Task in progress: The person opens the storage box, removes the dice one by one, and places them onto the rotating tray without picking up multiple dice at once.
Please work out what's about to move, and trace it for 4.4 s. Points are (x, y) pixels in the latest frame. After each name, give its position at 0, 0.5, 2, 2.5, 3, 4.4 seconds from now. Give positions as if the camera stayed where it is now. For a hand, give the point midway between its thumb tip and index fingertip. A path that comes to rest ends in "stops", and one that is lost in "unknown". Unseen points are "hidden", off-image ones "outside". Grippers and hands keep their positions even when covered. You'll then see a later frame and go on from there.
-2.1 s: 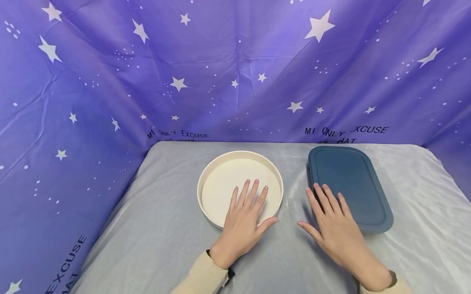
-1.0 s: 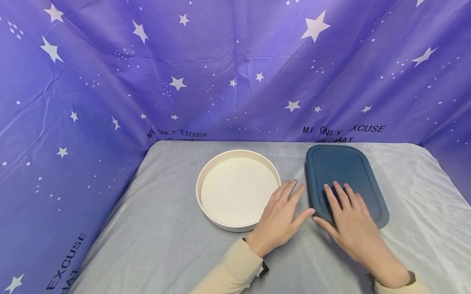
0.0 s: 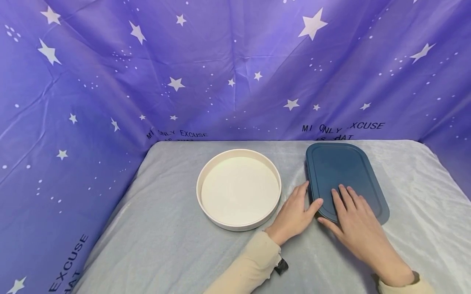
dark teal box lid: (346, 182) (346, 182) (349, 176) (352, 172) (362, 165) (398, 163)
right hand: (329, 205) (329, 204) (345, 193) (354, 189) (374, 184) (429, 176)

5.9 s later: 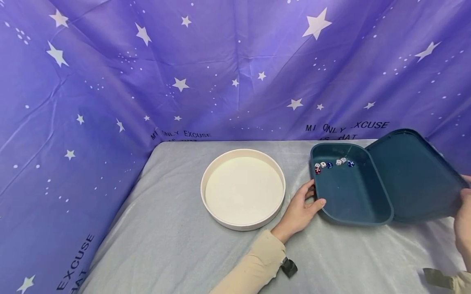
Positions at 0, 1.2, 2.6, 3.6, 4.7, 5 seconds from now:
dark teal box lid: (414, 176) (410, 191) stops
left hand: (324, 190) (322, 190) (302, 180) (245, 171) (203, 177) (202, 180)
right hand: (467, 182) (466, 190) (411, 160) (366, 147) (330, 155) (326, 161)

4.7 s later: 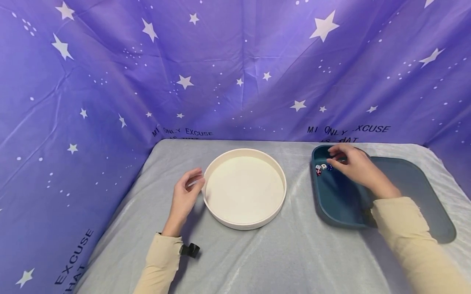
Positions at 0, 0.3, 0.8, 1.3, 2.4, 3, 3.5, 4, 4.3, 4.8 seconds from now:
red die: (319, 171) (319, 171) (319, 171) (319, 172) (321, 169) (322, 163) (312, 161) (299, 160) (292, 161) (278, 163)
left hand: (205, 175) (203, 179) (207, 184) (206, 186) stops
right hand: (332, 156) (328, 163) (326, 171) (323, 173) (326, 169) (326, 163) (315, 162) (303, 162) (295, 162) (280, 164)

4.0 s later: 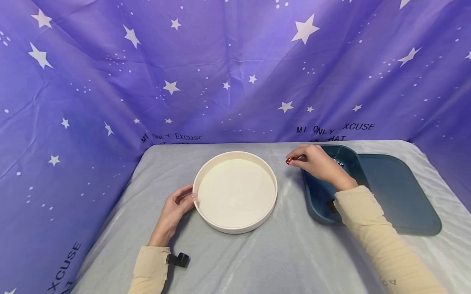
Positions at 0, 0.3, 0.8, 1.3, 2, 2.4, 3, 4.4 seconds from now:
red die: (288, 161) (281, 162) (267, 165) (256, 171) (247, 182) stops
right hand: (292, 162) (284, 163) (269, 166) (258, 172) (250, 183) (251, 182) (258, 170) (299, 157)

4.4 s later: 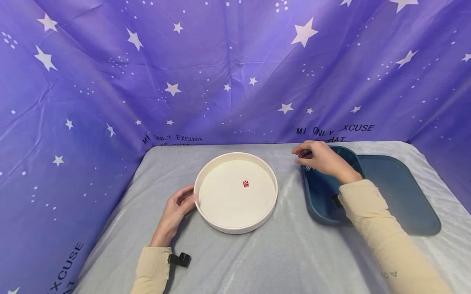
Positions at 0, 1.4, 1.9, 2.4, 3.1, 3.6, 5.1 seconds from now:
white die: (308, 168) (308, 168) (309, 170) (310, 173) (310, 168) (305, 162) (267, 169)
right hand: (298, 158) (312, 166) (312, 169) (314, 175) (315, 167) (310, 162) (271, 169)

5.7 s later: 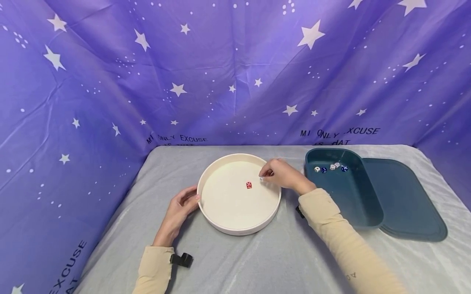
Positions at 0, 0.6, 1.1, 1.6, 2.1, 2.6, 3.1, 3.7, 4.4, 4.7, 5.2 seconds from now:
right hand: (265, 180) (260, 182) (265, 177) (273, 170) (284, 163) (299, 161) (311, 160) (320, 162) (319, 166) stops

